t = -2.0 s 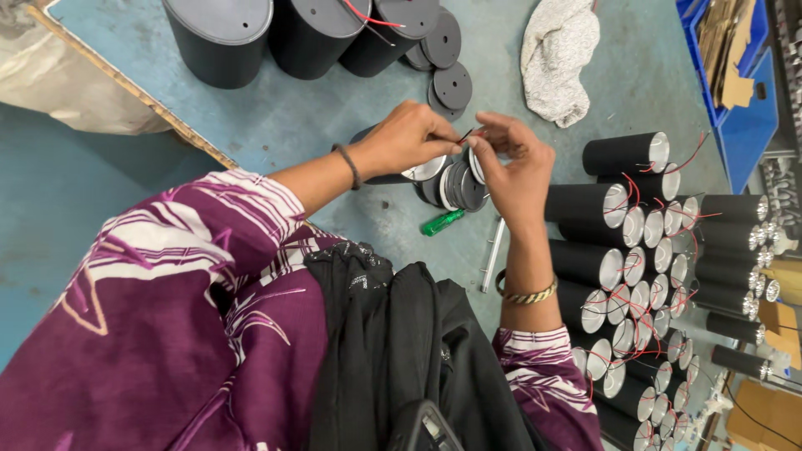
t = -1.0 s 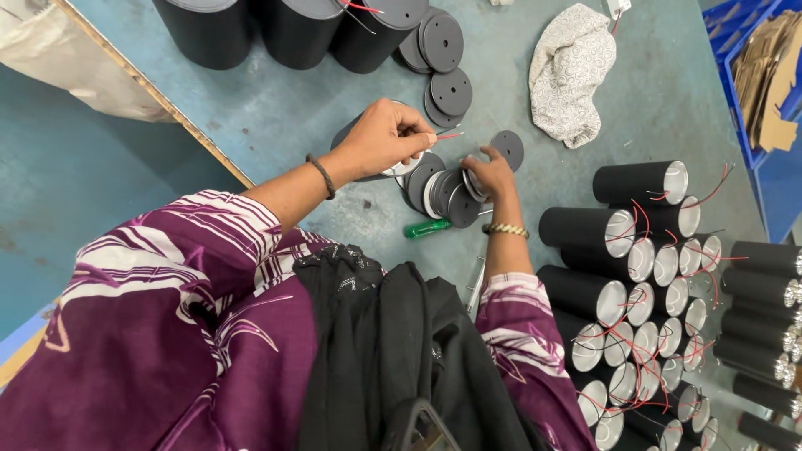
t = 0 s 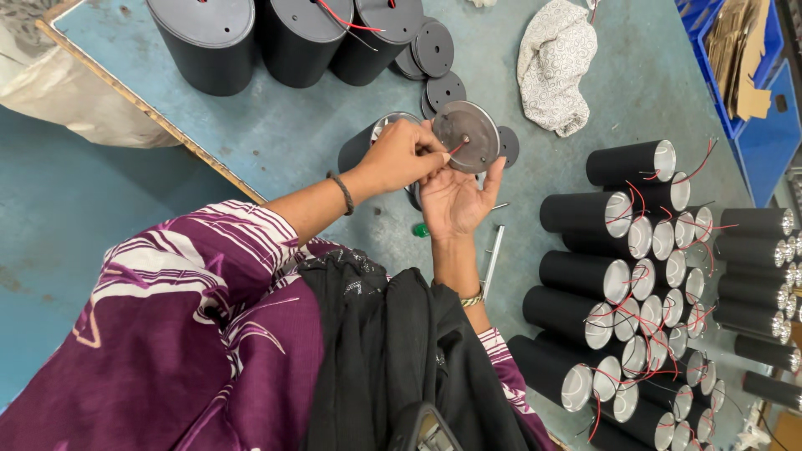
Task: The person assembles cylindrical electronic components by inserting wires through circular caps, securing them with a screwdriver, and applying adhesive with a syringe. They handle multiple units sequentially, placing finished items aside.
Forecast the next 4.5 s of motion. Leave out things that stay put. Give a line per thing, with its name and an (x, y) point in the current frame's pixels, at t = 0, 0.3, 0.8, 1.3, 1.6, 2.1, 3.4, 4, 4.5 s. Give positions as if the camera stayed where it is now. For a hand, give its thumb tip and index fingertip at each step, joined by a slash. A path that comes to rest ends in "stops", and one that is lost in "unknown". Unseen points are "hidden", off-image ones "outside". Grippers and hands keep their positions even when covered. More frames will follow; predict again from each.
black cylindrical housing with wires: (366, 148) (366, 148) (366, 148) (363, 160) (389, 154) (384, 161) (384, 172) (380, 156) (365, 135)
dark gray circular cap: (465, 137) (448, 138) (408, 145) (392, 149) (414, 146) (420, 164) (427, 183) (414, 174) (409, 147)
left hand: (443, 158)/(442, 161) (441, 146)/(438, 153) (384, 121)/(395, 110) (386, 165)/(387, 101) (409, 182)/(414, 107) (410, 196)/(422, 131) (409, 208)/(425, 150) (392, 192)/(431, 140) (398, 175)/(404, 110)
right hand: (501, 162)/(457, 127) (479, 160)/(446, 138) (445, 128)/(440, 125) (373, 162)/(387, 120) (397, 153)/(415, 117) (401, 163)/(424, 136) (406, 181)/(436, 158) (390, 186)/(413, 151) (391, 150)/(413, 121)

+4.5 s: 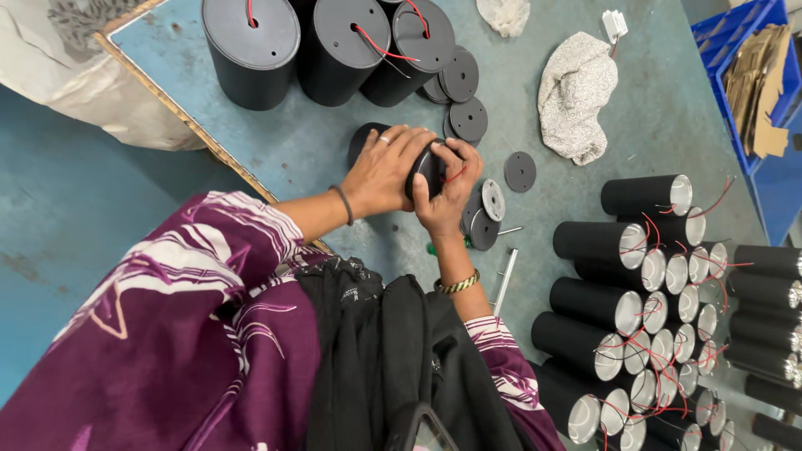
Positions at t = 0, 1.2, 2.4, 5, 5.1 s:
black cylindrical housing with wires: (391, 158) (376, 148) (376, 148) hidden hidden
dark gray circular cap: (432, 172) (394, 141) (394, 141) hidden hidden
smartphone: (424, 430) (162, 121) outside hidden hidden
left hand: (418, 196)/(429, 134) (84, 155)/(160, 129) outside unknown
right hand: (414, 172)/(437, 145) (282, 126)/(275, 147) (457, 162)/(464, 129) (421, 212)/(425, 165) (418, 206)/(422, 158)

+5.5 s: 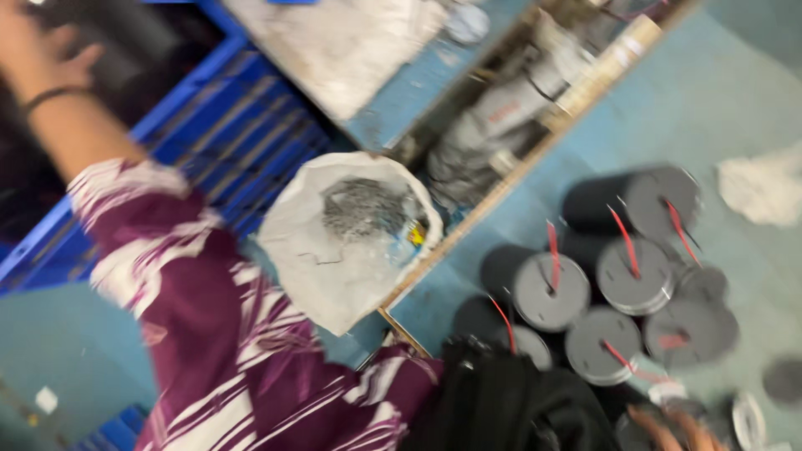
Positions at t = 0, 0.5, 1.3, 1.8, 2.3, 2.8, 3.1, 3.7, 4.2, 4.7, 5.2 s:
black cylindrical housing with wires: hidden (596, 400) (604, 385) (598, 389) (592, 372) (573, 340) (583, 334) (550, 339) (593, 393) (589, 396) (584, 396)
dark gray circular cap: hidden (623, 422) (630, 409) (649, 445) (618, 417) (596, 382) (608, 380) (585, 398) (605, 397) (594, 427) (612, 443)
right hand: (624, 436)/(637, 389) outside/(609, 390) (613, 442)/(625, 385) outside/(668, 415) (574, 441)/(605, 412) (566, 401)/(583, 381) (582, 384)/(611, 368) (557, 403)/(584, 387) (586, 399)/(620, 383) (565, 443)/(589, 424) (581, 448)/(620, 428)

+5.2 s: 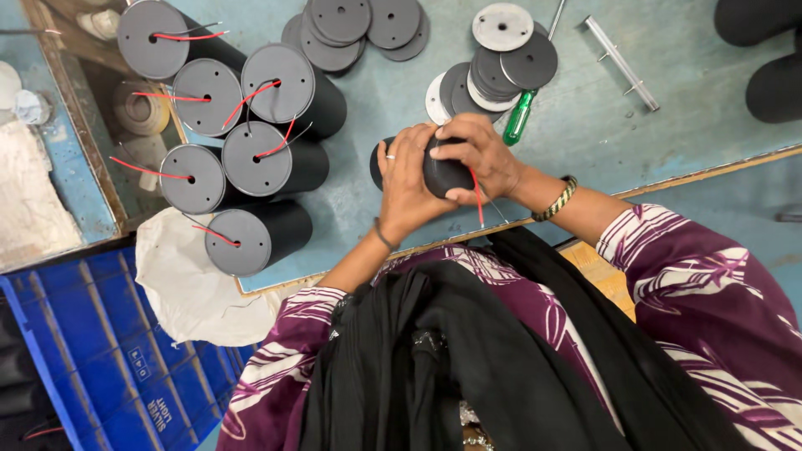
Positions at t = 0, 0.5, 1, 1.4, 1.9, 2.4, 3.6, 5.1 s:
black cylindrical housing with wires: (414, 165) (417, 162) (428, 163) (419, 156) (416, 131) (413, 135) (413, 153) (419, 160)
dark gray circular cap: (450, 167) (451, 168) (470, 159) (433, 147) (436, 116) (436, 119) (452, 139) (461, 148)
metal bar tool with two pins: (620, 63) (620, 63) (620, 63) (620, 25) (454, 70) (435, 131) (467, 137) (469, 145)
left hand: (462, 196)/(434, 130) (461, 201)/(446, 132) (466, 195)/(447, 125) (438, 190)/(410, 113) (435, 167)/(424, 77) (434, 171)/(430, 80) (456, 186)/(438, 107) (464, 189)/(442, 117)
right hand: (446, 196)/(438, 153) (443, 193)/(443, 148) (476, 192)/(483, 129) (600, 41)/(622, 7) (471, 83)/(453, 69) (458, 123)/(437, 109) (458, 134)/(463, 110) (471, 150)/(486, 74)

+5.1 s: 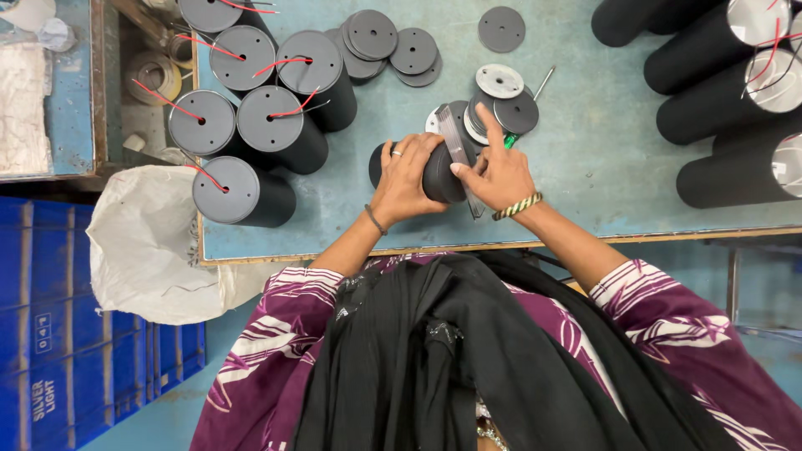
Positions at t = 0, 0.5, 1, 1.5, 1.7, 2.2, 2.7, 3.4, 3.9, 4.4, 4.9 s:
black cylindrical housing with wires: (411, 168) (404, 171) (372, 149) (364, 155) (365, 148) (377, 152) stops
dark gray circular cap: (449, 172) (434, 169) (375, 149) (365, 161) (358, 156) (374, 136) stops
metal bar tool with two pins: (459, 160) (440, 146) (521, 97) (524, 172) (534, 168) (614, 156) stops
black cylindrical housing with wires: (742, 175) (742, 175) (742, 175) (742, 175) (742, 175) (742, 175) (705, 154) (459, 183) (476, 191) stops
gray circular cap with pale underside: (499, 80) (499, 80) (499, 80) (499, 80) (499, 80) (499, 80) (499, 80) (499, 80) (504, 82) (494, 62) (473, 125)
left hand: (444, 208)/(439, 137) (436, 204)/(417, 138) (399, 180)/(342, 127) (385, 197)/(340, 145) (363, 200)/(329, 153) (295, 160)/(281, 140) (545, 185)/(552, 156) (420, 172)/(416, 166) (451, 157)/(448, 146) (475, 161)/(480, 161) (467, 155)/(476, 162)
right hand: (458, 171)/(482, 110) (442, 166)/(447, 135) (518, 125)/(526, 103) (523, 198)/(535, 182) (526, 197)/(540, 182) (656, 165)/(715, 149) (665, 189)/(676, 184) (460, 228)/(450, 217) (493, 89)/(498, 49) (493, 47)/(485, 32) (518, 97)/(458, 124)

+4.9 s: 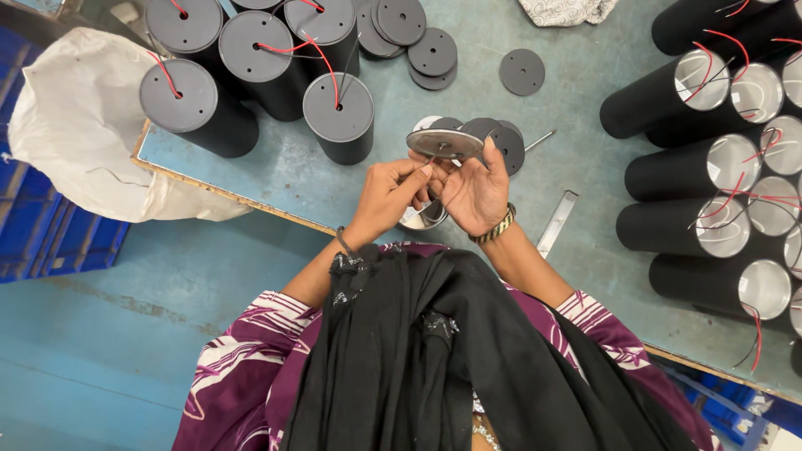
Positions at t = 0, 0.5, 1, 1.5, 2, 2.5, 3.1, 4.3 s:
black cylindrical housing with wires: (421, 209) (421, 209) (421, 209) (421, 209) (421, 209) (422, 205) (432, 187) (401, 152)
gray circular cap with pale underside: (445, 144) (434, 149) (434, 173) (403, 186) (413, 175) (435, 201) (428, 188) (396, 185)
left hand: (425, 169)/(434, 180) (419, 166)/(428, 174) (432, 180)/(436, 181) (371, 192)/(375, 167) (394, 233)/(375, 170) (430, 228)/(424, 162) (418, 210)/(421, 154) (384, 174)/(377, 136)
right hand: (494, 137)/(432, 137) (474, 155)/(429, 142) (459, 175)/(416, 153) (411, 172)/(407, 165) (400, 200)/(386, 159) (426, 225)/(425, 182) (411, 210)/(424, 170) (399, 195)/(382, 172)

